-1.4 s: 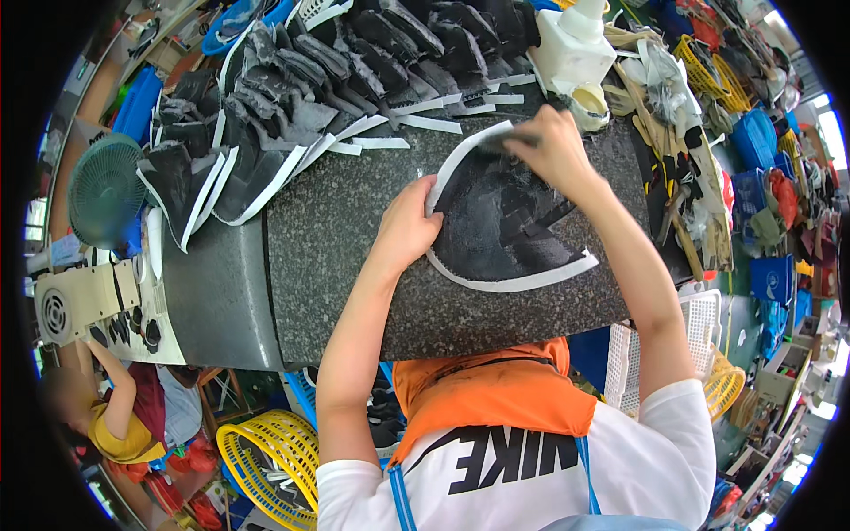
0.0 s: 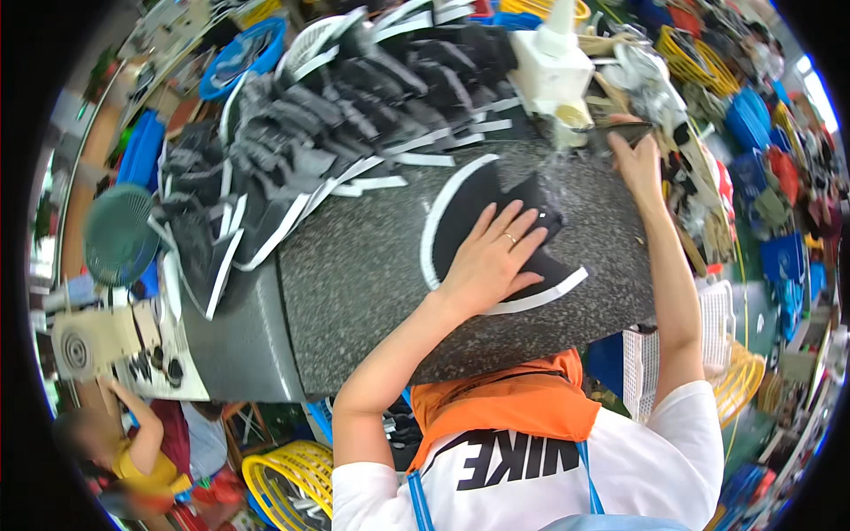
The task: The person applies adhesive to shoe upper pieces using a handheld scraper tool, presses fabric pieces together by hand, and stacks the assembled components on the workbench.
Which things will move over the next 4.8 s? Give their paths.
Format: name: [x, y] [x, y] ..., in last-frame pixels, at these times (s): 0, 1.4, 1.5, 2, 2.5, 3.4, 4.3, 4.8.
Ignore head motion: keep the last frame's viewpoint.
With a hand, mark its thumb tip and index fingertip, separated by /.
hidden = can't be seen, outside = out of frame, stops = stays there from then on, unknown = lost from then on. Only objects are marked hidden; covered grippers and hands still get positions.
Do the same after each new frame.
dark handheld glue scraper: [622, 133] [617, 131] [589, 115] [500, 168] [589, 116] [594, 251] [593, 139] [598, 106]
black shoe upper with white trim: [485, 226] [496, 235] [505, 234] [497, 243] [503, 242] [498, 243] [439, 256] [211, 298]
left hand: [529, 276]/[536, 231] [520, 264]/[522, 227] [523, 260]/[522, 225] [474, 314]/[472, 295] [469, 282]/[422, 230] [442, 248]/[435, 212] [380, 292]/[368, 260] [207, 341]/[191, 345]
right hand: [605, 139]/[602, 122] [592, 143]/[587, 130] [582, 125]/[577, 111] [494, 185]/[486, 173] [594, 119]/[589, 104] [584, 267]/[577, 246] [597, 136]/[607, 132] [607, 91]/[623, 82]

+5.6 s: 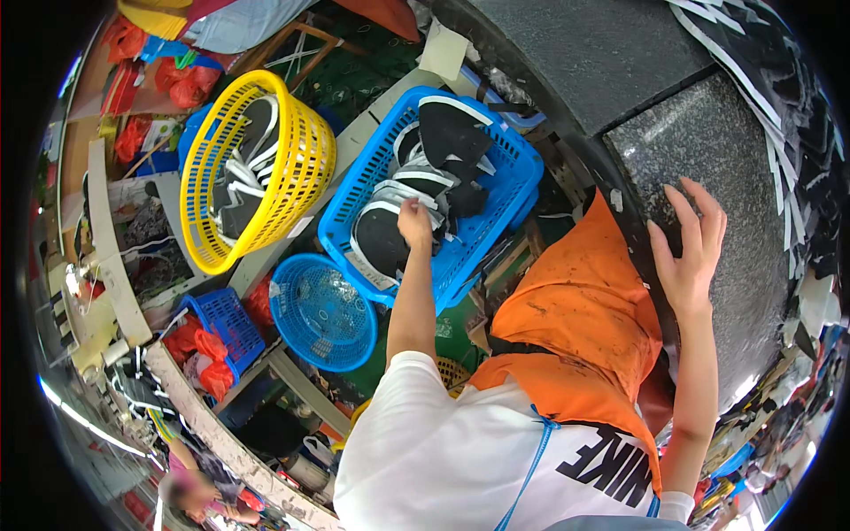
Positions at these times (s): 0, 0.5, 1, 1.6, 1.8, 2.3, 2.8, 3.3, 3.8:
black shoe upper with white trim: [452, 133] [442, 133] [330, 183] [395, 242] [395, 242] hidden hidden hidden hidden
stack of black shoe uppers: [396, 226] [396, 226] [396, 226] [396, 226] [396, 226] [401, 246] [688, 267] [795, 174] [835, 213]
left hand: [423, 202]/[417, 197] [479, 153]/[480, 147] [317, 196]/[320, 182] [379, 229]/[393, 182] [397, 237]/[429, 197] [396, 242]/[410, 232] [571, 153]/[672, 66] unknown
right hand: [656, 223]/[669, 188] [648, 231]/[660, 182] [655, 220]/[663, 177] [656, 217]/[662, 175] [654, 220]/[661, 175] [647, 214]/[659, 169] [688, 232]/[703, 193] [787, 227]/[807, 220] [810, 219]/[814, 209]

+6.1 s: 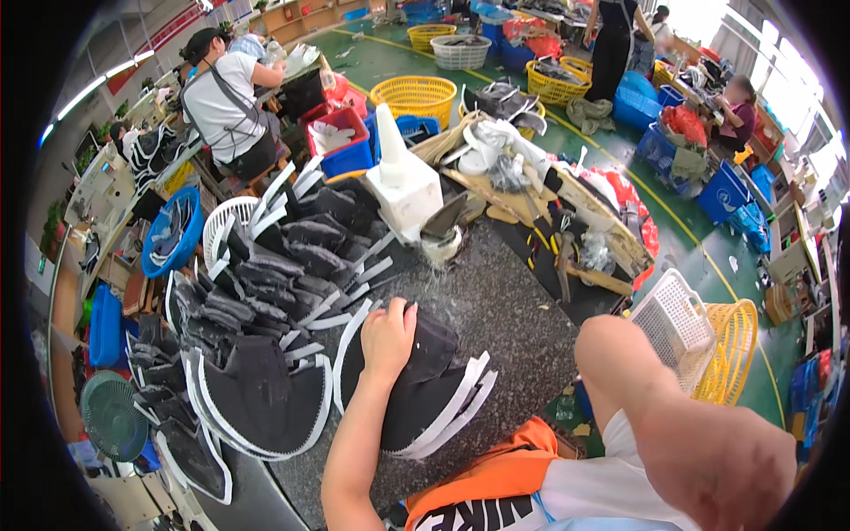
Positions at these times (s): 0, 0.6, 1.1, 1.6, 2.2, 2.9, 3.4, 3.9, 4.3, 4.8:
dark handheld glue scraper: [445, 216] [445, 216] [446, 212] [423, 239] [439, 277] [465, 308] [475, 312] [429, 297] [433, 311] [444, 223]
black shoe upper with white trim: [412, 378] [412, 353] [415, 380] [406, 389] [400, 375] [406, 371] [404, 373] [393, 374] [396, 372] [392, 384]
left hand: [415, 307]/[403, 308] [404, 309]/[395, 308] [447, 384]/[441, 343] [433, 388]/[435, 360] [444, 377]/[433, 352] [436, 376]/[424, 356] [428, 378]/[419, 363] [399, 383]/[395, 375] [413, 383]/[412, 373] [385, 436]/[361, 416]
right hand: [744, 524]/outside [339, 435]/[316, 455] [429, 210]/[439, 196] [439, 243]/[434, 233] [434, 288]/[425, 283] [465, 320]/[457, 311] [470, 319]/[469, 317] [426, 298]/[419, 283] [432, 320]/[431, 311] [452, 218]/[449, 202]

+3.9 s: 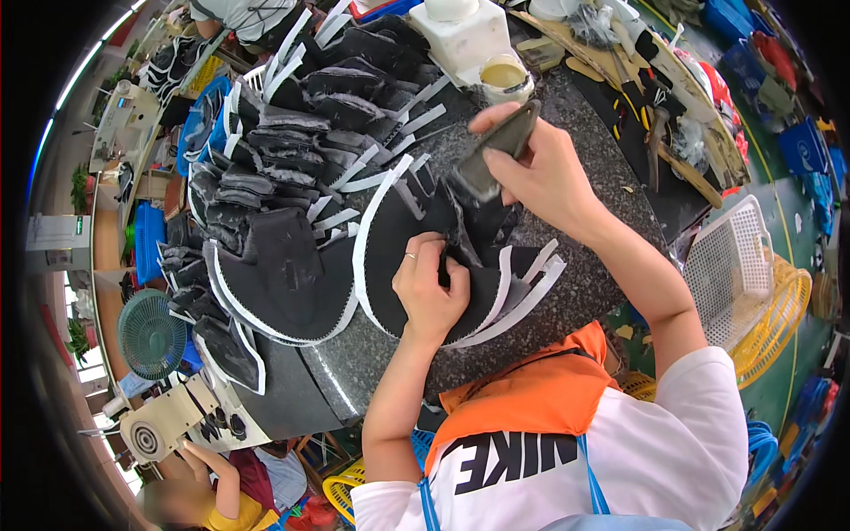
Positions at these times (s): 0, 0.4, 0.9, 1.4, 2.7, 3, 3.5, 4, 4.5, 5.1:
dark handheld glue scraper: [494, 153] [498, 172] [522, 64] [417, 213] [514, 281] [582, 273] [461, 195] [546, 55] [533, 56] [491, 135]
black shoe upper with white trim: [438, 250] [442, 248] [454, 252] [467, 251] [464, 251] [469, 249] [475, 237] [286, 341] [231, 359] [231, 359]
black shoe upper with white trim: hidden hidden hidden hidden hidden hidden hidden [493, 227] [461, 231] [456, 241]
left hand: [446, 258]/[443, 248] [463, 259]/[464, 247] [424, 323]/[397, 298] [447, 335]/[434, 324] [411, 292]/[390, 261] [409, 293]/[393, 260] [408, 281]/[403, 251] [272, 398]/[252, 392] [514, 283]/[505, 232] [497, 257]/[480, 217]
right hand: [490, 154]/[482, 133] [495, 183]/[495, 171] [527, 62]/[524, 44] [418, 230]/[399, 220] [534, 283]/[499, 275] [556, 291]/[535, 284] [455, 214]/[444, 211] [532, 53]/[547, 51] [540, 59]/[530, 39] [502, 142]/[489, 135]

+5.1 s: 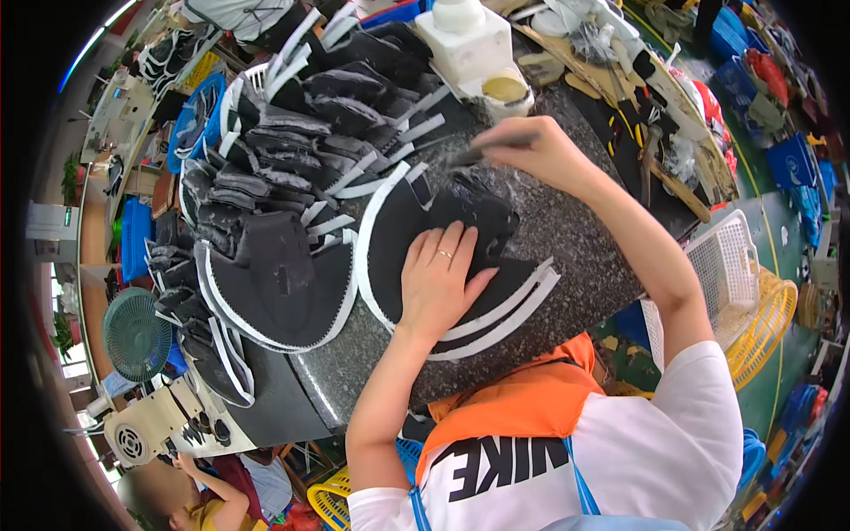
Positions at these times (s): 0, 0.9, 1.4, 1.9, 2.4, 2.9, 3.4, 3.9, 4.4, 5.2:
dark handheld glue scraper: [485, 149] [498, 177] [468, 113] [489, 162] [452, 308] [519, 95] [498, 256] [452, 307] [535, 83] [487, 157]
black shoe upper with white trim: [445, 252] [443, 258] [441, 255] [450, 250] [451, 244] [457, 246] [454, 249] [451, 247] [367, 304] [220, 378]
black shoe upper with white trim: hidden hidden hidden hidden hidden hidden hidden hidden [464, 307] [436, 269]
left hand: [488, 270]/[473, 230] [488, 269]/[462, 238] [483, 266]/[461, 235] [456, 343]/[442, 326] [444, 329]/[381, 323] [403, 286]/[378, 257] [394, 284]/[378, 257] [394, 284]/[389, 250] [331, 372]/[298, 350] [510, 287]/[497, 245]
right hand: [497, 157]/[484, 149] [501, 191]/[481, 175] [470, 120]/[464, 107] [485, 169]/[473, 153] [459, 298]/[440, 297] [510, 102]/[504, 87] [515, 272]/[486, 263] [474, 291]/[449, 292] [528, 78]/[546, 73] [488, 174]/[475, 163]

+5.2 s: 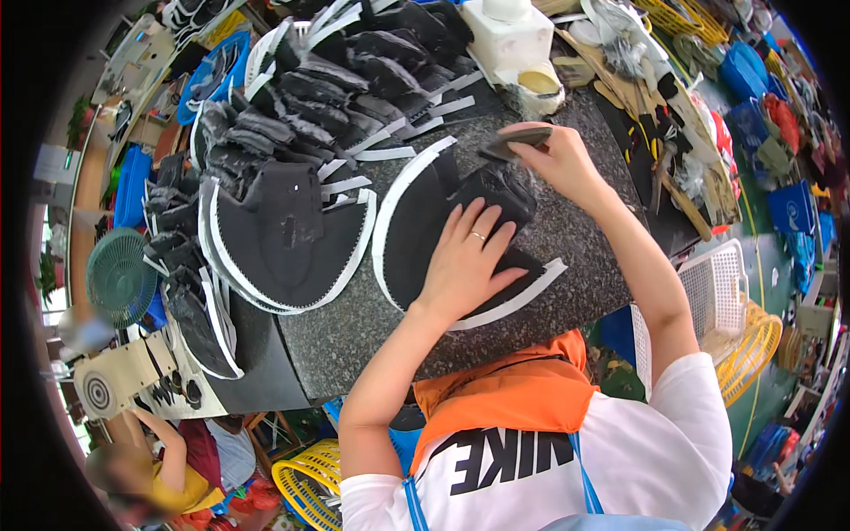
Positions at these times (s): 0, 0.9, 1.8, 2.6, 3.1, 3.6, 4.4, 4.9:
dark handheld glue scraper: [515, 141] [523, 162] [426, 240] [564, 74] [530, 241] [472, 291] [554, 71] [524, 140]
black shoe upper with white trim: [452, 239] [460, 238] [451, 253] [459, 245] [458, 244] [454, 237] [196, 358] [206, 339]
black shoe upper with white trim: hidden hidden hidden hidden hidden hidden [478, 217] [455, 218]
left hand: [518, 270]/[512, 226] [509, 270]/[490, 238] [446, 332]/[428, 311] [415, 276]/[390, 250] [410, 259]/[394, 239] [411, 253]/[396, 214] [208, 398]/[190, 399] [505, 254]/[502, 219]
right hand: [514, 156]/[503, 144] [517, 169]/[504, 149] [438, 215]/[428, 201] [552, 80]/[551, 64] [534, 247]/[509, 235] [503, 274]/[473, 273] [549, 70]/[569, 73] [524, 149]/[518, 138]

